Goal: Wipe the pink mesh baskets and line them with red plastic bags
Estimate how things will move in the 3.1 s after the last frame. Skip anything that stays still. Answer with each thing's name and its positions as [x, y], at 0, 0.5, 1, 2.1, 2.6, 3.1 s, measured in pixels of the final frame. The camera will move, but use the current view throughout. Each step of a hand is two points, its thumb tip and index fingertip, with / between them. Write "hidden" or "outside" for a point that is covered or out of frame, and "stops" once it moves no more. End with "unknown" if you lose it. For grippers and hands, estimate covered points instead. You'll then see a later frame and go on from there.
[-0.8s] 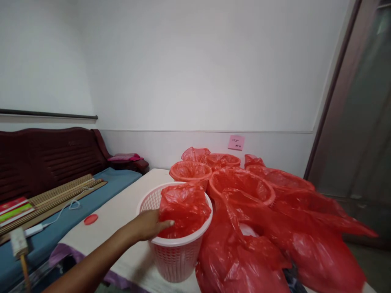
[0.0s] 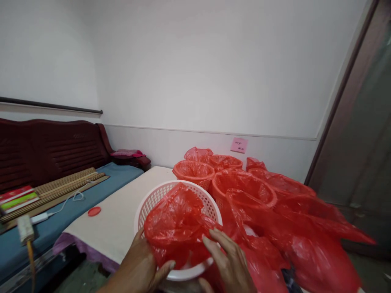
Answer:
pale pink mesh basket: [178, 232] [171, 237] [172, 238] [174, 239] [175, 239] [178, 240]
red plastic bag: [178, 225] [179, 246] [183, 251] [166, 246] [168, 242] [170, 239]
left hand: [173, 264]/[183, 235] [143, 257]/[155, 239] [173, 253]/[184, 235] unknown
right hand: [207, 267]/[204, 240] outside/[174, 276] [175, 282]/[177, 290] [173, 283]/[167, 290] [177, 281]/[172, 292] [188, 274]/[183, 287]

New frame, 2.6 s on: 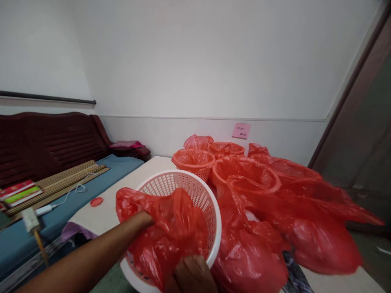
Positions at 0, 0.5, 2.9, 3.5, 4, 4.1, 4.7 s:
pale pink mesh basket: [173, 228] [176, 229] [169, 234] [164, 236] stops
red plastic bag: [166, 231] [167, 228] [169, 238] [172, 242] [168, 235] stops
right hand: [175, 270]/[171, 279] [186, 263]/[182, 274] [202, 197]/[195, 191] [207, 202]/[192, 185] [205, 201]/[197, 199] [205, 200]/[197, 197] [202, 195]/[198, 197]

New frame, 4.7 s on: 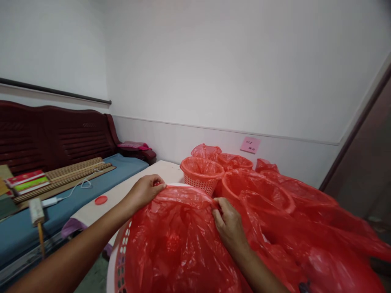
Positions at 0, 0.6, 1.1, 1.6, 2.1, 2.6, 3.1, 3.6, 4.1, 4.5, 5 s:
red plastic bag: [181, 243] [181, 241] [181, 240] [180, 242] [180, 240] [181, 238] [175, 236] [177, 239] [177, 242] [175, 239] [182, 244]
left hand: [166, 184]/[165, 187] [166, 177]/[158, 185] [170, 179]/[165, 185] [169, 181]/[166, 187] [167, 176]/[164, 184] [168, 177]/[165, 184] [155, 183]/[152, 187] [167, 204]/[162, 203] [174, 217]/[172, 218] [160, 196]/[158, 197] [178, 223]/[170, 238]
right hand: [217, 207]/[213, 208] [216, 204]/[213, 204] [218, 206]/[211, 192] [218, 210]/[206, 196] [215, 206]/[204, 198] [209, 205]/[206, 205] [208, 205]/[206, 207] [209, 207]/[205, 205] stops

